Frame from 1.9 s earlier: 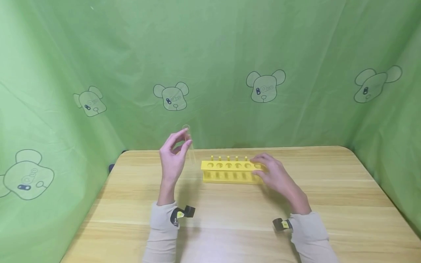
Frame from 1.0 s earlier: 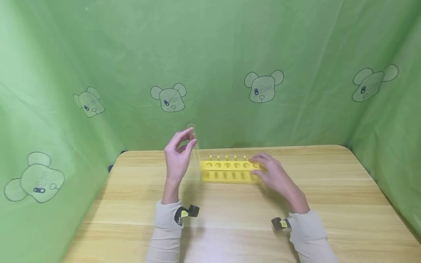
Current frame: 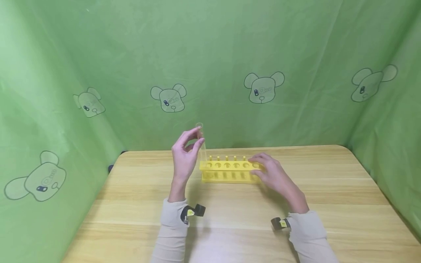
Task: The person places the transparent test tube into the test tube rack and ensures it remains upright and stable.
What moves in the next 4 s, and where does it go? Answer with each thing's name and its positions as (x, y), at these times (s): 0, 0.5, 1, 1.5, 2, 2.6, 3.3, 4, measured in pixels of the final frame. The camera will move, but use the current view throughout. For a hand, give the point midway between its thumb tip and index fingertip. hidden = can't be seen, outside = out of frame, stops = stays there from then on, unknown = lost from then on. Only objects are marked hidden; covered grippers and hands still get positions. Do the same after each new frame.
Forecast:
transparent test tube: (202, 142) (206, 143) (208, 144) (211, 144) (214, 144) (217, 144) (219, 144) (222, 144)
left hand: (212, 134) (217, 134) (219, 135) (221, 135) (223, 136) (227, 136) (229, 136) (232, 136)

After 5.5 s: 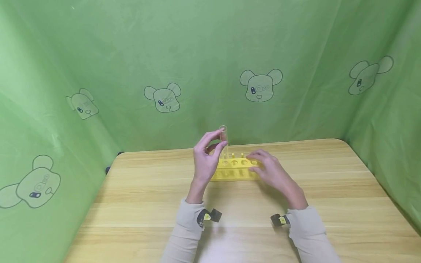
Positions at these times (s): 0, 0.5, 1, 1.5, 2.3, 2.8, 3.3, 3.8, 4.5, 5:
transparent test tube: (224, 144) (225, 145) (225, 146) (225, 147) (224, 148) (225, 149) (225, 150) stops

